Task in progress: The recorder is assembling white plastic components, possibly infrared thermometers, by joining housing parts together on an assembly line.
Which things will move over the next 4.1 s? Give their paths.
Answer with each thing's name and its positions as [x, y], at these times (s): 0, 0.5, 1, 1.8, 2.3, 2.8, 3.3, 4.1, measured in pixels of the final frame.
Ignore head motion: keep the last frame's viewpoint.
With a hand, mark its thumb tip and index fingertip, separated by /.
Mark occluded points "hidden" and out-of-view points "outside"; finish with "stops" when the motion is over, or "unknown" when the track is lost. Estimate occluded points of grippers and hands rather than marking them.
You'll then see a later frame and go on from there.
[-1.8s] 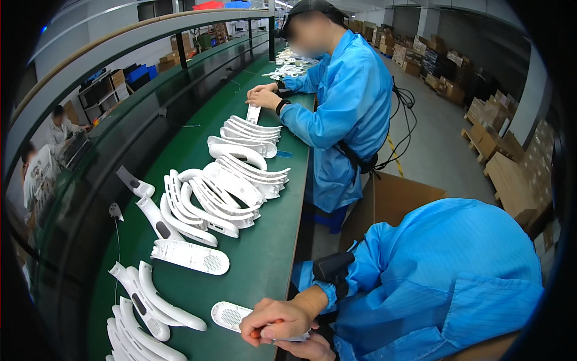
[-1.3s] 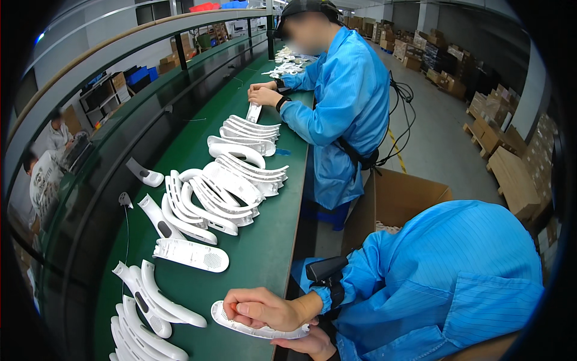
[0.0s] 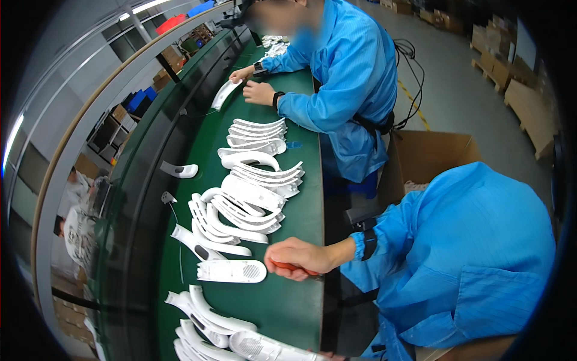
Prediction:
orange-handled hand tool: [290, 267] [300, 265] [299, 265] [299, 264] [303, 262] [291, 265] [290, 279] hidden
curved white housing shell: [273, 349] [136, 269] [162, 231] stops
curved white housing shell: [232, 271] [232, 271] [232, 271] [232, 274] [238, 285] [288, 306] [301, 308] [322, 312]
left hand: outside/[317, 356] [155, 327]/[135, 315] [222, 323]/[204, 311] [215, 284]/[211, 258] [258, 307]/[221, 299] [326, 312]/[293, 316] [338, 317]/[318, 303] [319, 330]/[331, 299]
right hand: [271, 256]/[275, 270] [280, 264]/[284, 274] [280, 270]/[281, 278] [282, 268]/[284, 274] [282, 267]/[282, 275] [277, 276]/[278, 284] [284, 300]/[286, 302] [267, 281]/[273, 287]

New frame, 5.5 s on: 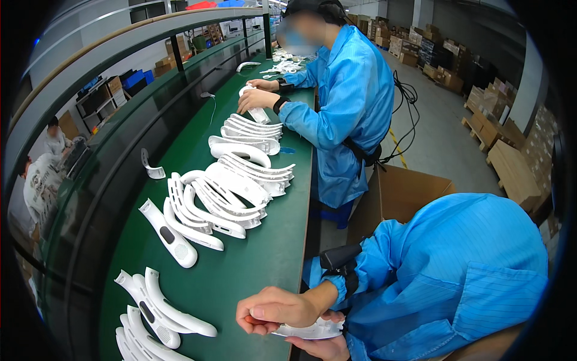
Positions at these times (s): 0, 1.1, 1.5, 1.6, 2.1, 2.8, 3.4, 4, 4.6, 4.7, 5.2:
orange-handled hand tool: [254, 319] [253, 322] [253, 339] [246, 321] [247, 305] [250, 302] [251, 300] [252, 298] [261, 317] [257, 317] [239, 308]
curved white housing shell: [305, 330] [304, 332] [311, 330] [302, 329] [292, 325] [292, 325] [292, 326] [292, 327] [292, 331] [291, 331] [279, 327]
left hand: [282, 343]/[299, 313] [281, 345]/[294, 314] [282, 341]/[286, 313] stops
right hand: [250, 311]/[255, 329] [252, 317]/[255, 332] [253, 341]/[254, 344] [248, 326]/[248, 332] [252, 307]/[248, 315] [255, 304]/[252, 312] [258, 303]/[253, 311] [259, 300]/[254, 308] [270, 325]/[261, 325] [263, 325]/[257, 325] [237, 298]/[235, 318]

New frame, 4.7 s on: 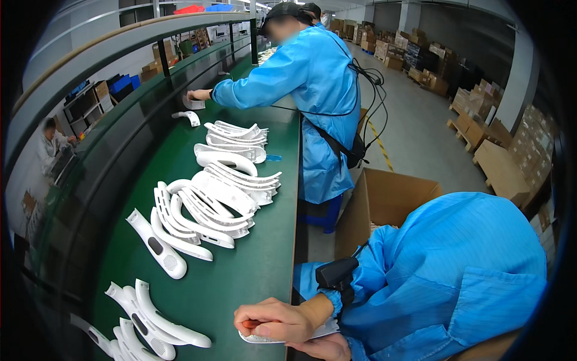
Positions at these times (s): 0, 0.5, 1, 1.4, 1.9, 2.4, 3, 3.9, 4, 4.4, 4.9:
orange-handled hand tool: [252, 323] [233, 315] [249, 323] [251, 324] [250, 324] [272, 334] [257, 311] [259, 330] [255, 318] [265, 273] [267, 269]
curved white housing shell: [286, 336] [273, 332] [272, 333] [273, 334] [274, 335] [249, 324] [263, 330] [237, 324] [264, 334] [204, 352] [91, 251]
left hand: [282, 347]/[275, 325] [286, 344]/[294, 318] [276, 344]/[276, 321] [277, 345]/[275, 323] [279, 344]/[274, 325] [280, 342]/[274, 320] [277, 345]/[273, 321] [276, 347]/[268, 325] [274, 346]/[270, 323] outside [94, 265]/[74, 251]
right hand: [258, 331]/[252, 331] [231, 305]/[230, 324] [249, 320]/[252, 334] [253, 323]/[257, 335] [254, 324]/[258, 335] [283, 338]/[278, 342] [250, 302]/[250, 317] [256, 330]/[253, 335] [248, 307]/[246, 319] [248, 255]/[252, 273] [249, 272]/[253, 285]

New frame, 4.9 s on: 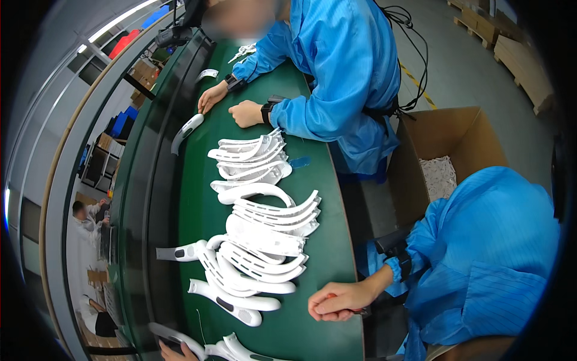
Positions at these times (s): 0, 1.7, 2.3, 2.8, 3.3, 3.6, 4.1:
orange-handled hand tool: [334, 302] [321, 310] [364, 332] [321, 341] [320, 345] [328, 359] [328, 359]
curved white housing shell: [177, 338] [164, 283] stops
curved white housing shell: hidden [277, 357] [338, 357] [373, 339] [364, 333] [373, 330] [374, 328]
left hand: [184, 341]/[162, 339] outside/[222, 348] outside/[333, 345] [371, 359]/[370, 326] [362, 350]/[367, 316] [360, 345]/[362, 317] [360, 344]/[358, 319]
right hand: [318, 313]/[324, 320] [316, 325]/[308, 328] [366, 345]/[358, 340] [316, 339]/[314, 347] [315, 346]/[320, 350] [322, 359]/outside [324, 359]/outside

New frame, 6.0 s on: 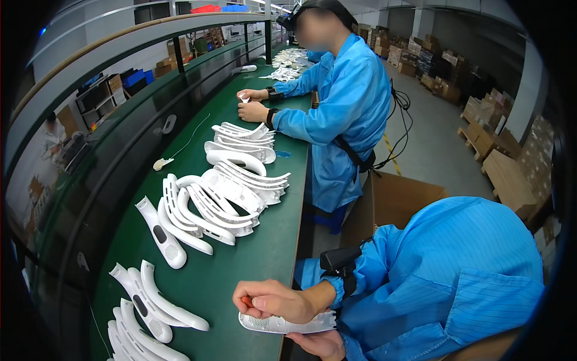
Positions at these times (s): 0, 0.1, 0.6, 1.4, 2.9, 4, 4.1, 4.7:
orange-handled hand tool: [248, 301] [250, 300] [252, 300] [255, 304] [256, 305] [262, 302] [267, 315] hidden
curved white housing shell: [287, 324] [287, 325] [287, 324] [302, 320] [275, 302] [269, 297] [254, 297] hidden
left hand: [285, 336]/[282, 310] [285, 336]/[284, 310] [284, 336]/[283, 310] [293, 337]/[297, 311] [286, 336]/[279, 317] [290, 328]/[286, 313] [293, 325]/[289, 311] [295, 302]/[298, 282]
right hand: [256, 305]/[250, 311] [258, 303]/[252, 310] [259, 304]/[252, 311] [260, 315]/[252, 317] [256, 299]/[260, 319] [264, 323]/[256, 324] [266, 332]/[256, 330] [261, 297]/[260, 321]

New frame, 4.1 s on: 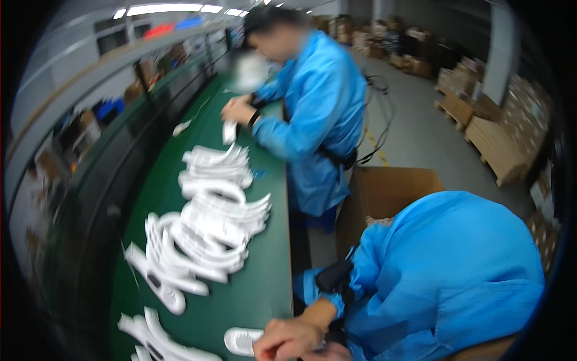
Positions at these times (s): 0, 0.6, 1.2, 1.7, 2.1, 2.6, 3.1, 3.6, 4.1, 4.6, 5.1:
orange-handled hand tool: [272, 347] hidden hidden hidden [250, 329] [264, 346] [258, 343] [263, 339] [262, 335] [269, 335] [268, 343]
curved white housing shell: [252, 343] hidden hidden hidden [117, 329] stops
curved white housing shell: hidden hidden hidden hidden [270, 346] [281, 353] [278, 352] [275, 350] stops
left hand: [303, 342]/[297, 328] [299, 322]/[298, 301] [310, 321]/[309, 295] [302, 328]/[303, 300] [289, 357]/[289, 326] [297, 360]/[289, 338] [295, 358]/[284, 339] stops
right hand: outside [258, 345]/[264, 360] [250, 320]/[253, 344] [232, 319]/[238, 345] [239, 316]/[250, 340] [250, 340]/[263, 357] [250, 339]/[260, 353] [255, 333]/[264, 348] [254, 326]/[260, 344] [270, 335]/[271, 345] [276, 347]/[278, 353]

